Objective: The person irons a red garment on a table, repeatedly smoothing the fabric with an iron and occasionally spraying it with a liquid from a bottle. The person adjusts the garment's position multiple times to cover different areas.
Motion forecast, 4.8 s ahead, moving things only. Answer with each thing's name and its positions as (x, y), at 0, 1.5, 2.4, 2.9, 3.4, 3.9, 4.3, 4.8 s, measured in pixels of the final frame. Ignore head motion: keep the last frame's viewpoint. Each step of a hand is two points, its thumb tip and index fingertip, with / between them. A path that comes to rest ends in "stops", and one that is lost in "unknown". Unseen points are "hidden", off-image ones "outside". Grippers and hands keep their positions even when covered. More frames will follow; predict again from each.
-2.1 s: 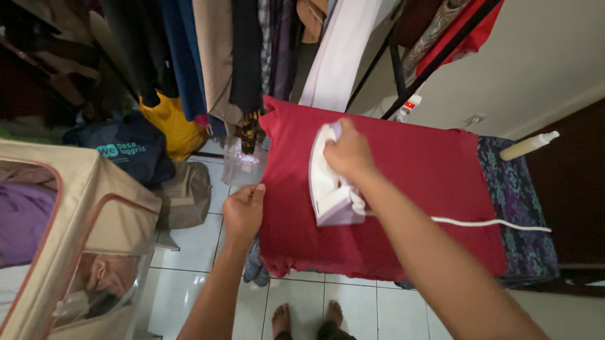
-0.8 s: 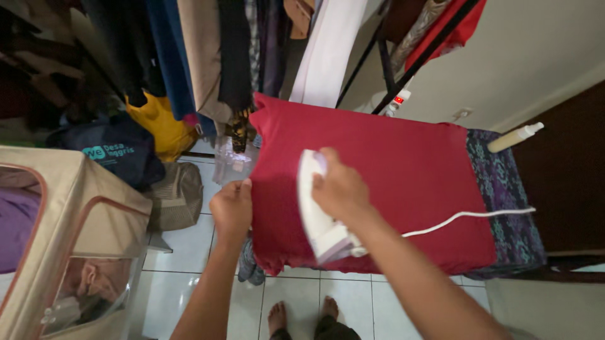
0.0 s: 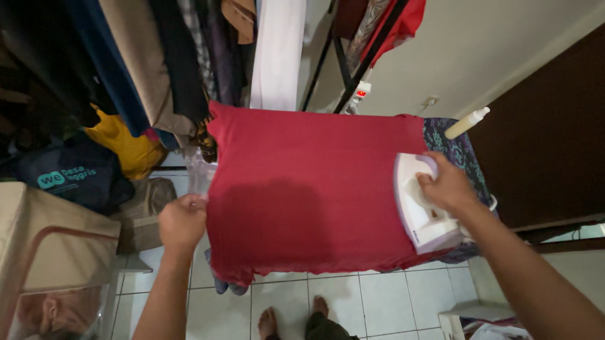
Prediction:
white and purple iron: (423, 203) (553, 177) (537, 191) stops
red garment: (317, 191) (331, 189) (331, 189) (328, 191) (332, 179) (340, 154) (329, 194) (340, 188)
left hand: (204, 197)/(201, 198) (380, 200)/(362, 165) (253, 204)/(234, 173) (232, 137)/(224, 147) (230, 109)/(228, 113) (237, 43)/(227, 38) (239, 96)/(225, 86) (251, 238)/(218, 233)
right hand: (419, 176)/(427, 153) (543, 196)/(573, 188) (493, 238)/(496, 238) (420, 147)/(429, 143) (429, 127)/(433, 127) (453, 75)/(449, 73) (415, 113)/(417, 103) (438, 224)/(458, 221)

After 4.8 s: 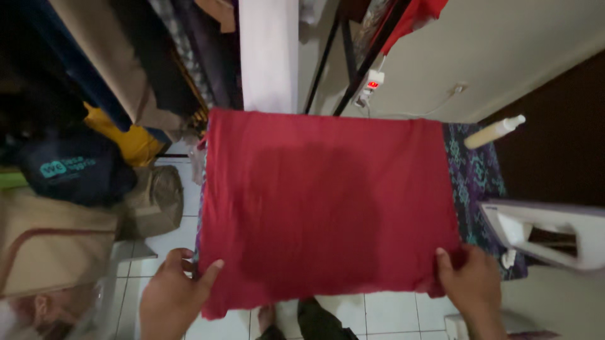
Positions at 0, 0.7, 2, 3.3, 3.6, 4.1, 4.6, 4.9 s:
red garment: (326, 208) (334, 210) (320, 196) (332, 197) (328, 199) (325, 193) (327, 195) (331, 198)
left hand: (220, 264)/(187, 255) (223, 279)/(202, 284) (203, 95)/(195, 98) (209, 260)/(205, 250) (157, 262)/(155, 249) (178, 262)/(174, 254) (174, 264)/(176, 257) (300, 258)/(302, 244)
right hand: (440, 251)/(465, 248) (474, 266)/(477, 265) (436, 100)/(443, 102) (457, 248)/(462, 242) (501, 255)/(511, 256) (479, 263)/(486, 257) (483, 268)/(490, 259) (413, 261)/(412, 247)

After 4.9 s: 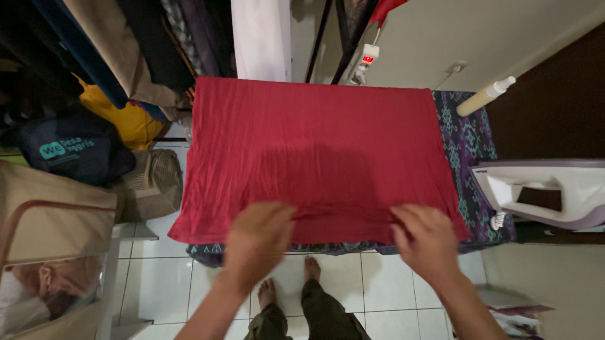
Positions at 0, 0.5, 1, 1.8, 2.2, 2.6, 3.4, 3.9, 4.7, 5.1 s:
small spray bottle: (485, 97) (485, 97) (486, 96) (351, 203) (359, 207) (362, 196) (453, 204) (347, 229) (362, 213) (446, 269)
left hand: (287, 224)/(288, 210) (303, 236)/(307, 230) (355, 198)/(342, 157) (195, 228)/(185, 211) (194, 209)/(191, 211) (189, 207)/(190, 213) (187, 211)/(189, 215) (191, 210)/(192, 213) (184, 204)/(169, 197) (297, 188)/(294, 176)
right hand: (399, 226)/(397, 211) (410, 229)/(398, 216) (470, 93)/(503, 92) (376, 171)/(346, 188) (383, 164)/(354, 199) (363, 153)/(356, 193) (467, 164)/(448, 188) (346, 188)/(341, 218) (370, 174)/(358, 200) (468, 236)/(445, 253)

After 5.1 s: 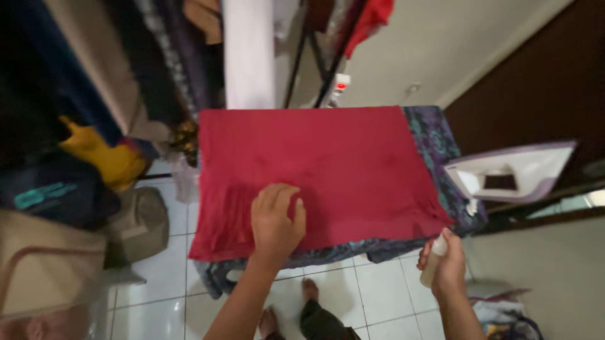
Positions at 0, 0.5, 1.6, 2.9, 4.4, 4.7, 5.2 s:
white and purple iron: (509, 174) (509, 174) (509, 174) (331, 200) (294, 176) (285, 159) (263, 200)
red garment: (314, 178) (314, 178) (314, 178) (314, 178) (308, 185) (302, 187) (302, 187)
small spray bottle: (434, 261) (434, 162) (443, 114) stops
left hand: (299, 201)/(296, 191) (339, 218)/(333, 200) (332, 222)/(332, 216) (239, 222)/(226, 203) (196, 236)/(196, 241) (185, 236)/(190, 241) (183, 238)/(188, 243)
right hand: (448, 230)/(431, 247) (428, 163)/(432, 162) (487, 212)/(498, 220) (325, 196)/(316, 177) (272, 172)/(292, 156) (261, 149)/(284, 139) (242, 205)/(260, 189)

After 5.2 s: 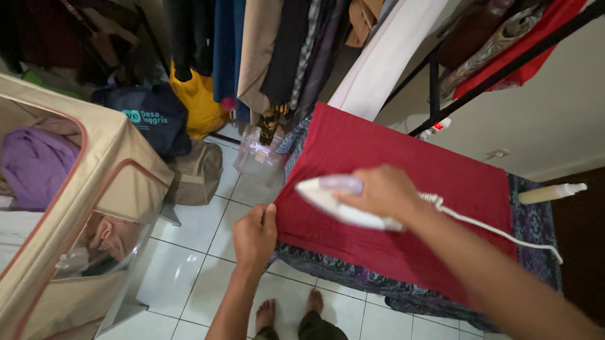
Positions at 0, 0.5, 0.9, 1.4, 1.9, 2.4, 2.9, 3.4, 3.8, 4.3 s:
white and purple iron: (352, 201) (364, 167) (381, 222) (495, 227) (490, 239) (532, 252) (519, 248) (524, 237) (514, 238) (525, 241)
red garment: (395, 206) (396, 207) (410, 204) (396, 203) (414, 197) stops
left hand: (273, 204)/(271, 210) (275, 204)/(272, 210) (308, 165)/(295, 171) (298, 162)/(290, 165) (456, 237)/(451, 213) (443, 257)/(444, 258) (440, 259)/(440, 261) (442, 262)/(442, 261) (458, 251)/(450, 249) (476, 227)/(473, 191)
right hand: (337, 199)/(354, 190) (352, 153)/(375, 153) (371, 205)/(393, 204) (498, 195)/(519, 214) (494, 209)/(508, 227) (537, 225)/(547, 246) (517, 234)/(527, 237) (527, 212)/(539, 225) (514, 215)/(521, 227) (532, 214)/(540, 233)

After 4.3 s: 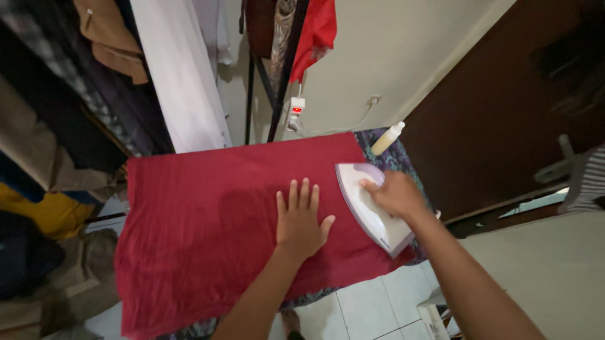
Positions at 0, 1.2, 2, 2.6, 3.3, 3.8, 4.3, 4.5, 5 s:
white and purple iron: (373, 206) (368, 202) (362, 194) (356, 201) (346, 204) (328, 203) (313, 211) (310, 204) (297, 205)
left hand: (332, 217)/(314, 185) (343, 255)/(316, 208) (346, 270)/(315, 220) (339, 271)/(315, 224) (282, 236)/(260, 200) (272, 234)/(256, 202) (258, 237)/(235, 202) (256, 240)/(233, 204) (241, 244)/(218, 211)
right hand: (365, 181)/(384, 190) (357, 174)/(376, 187) (351, 165)/(372, 172) (345, 171)/(366, 181) (331, 175)/(353, 186) (314, 173)/(336, 181) (299, 178)/(323, 174) (298, 170)/(320, 160) (286, 173)/(305, 162)

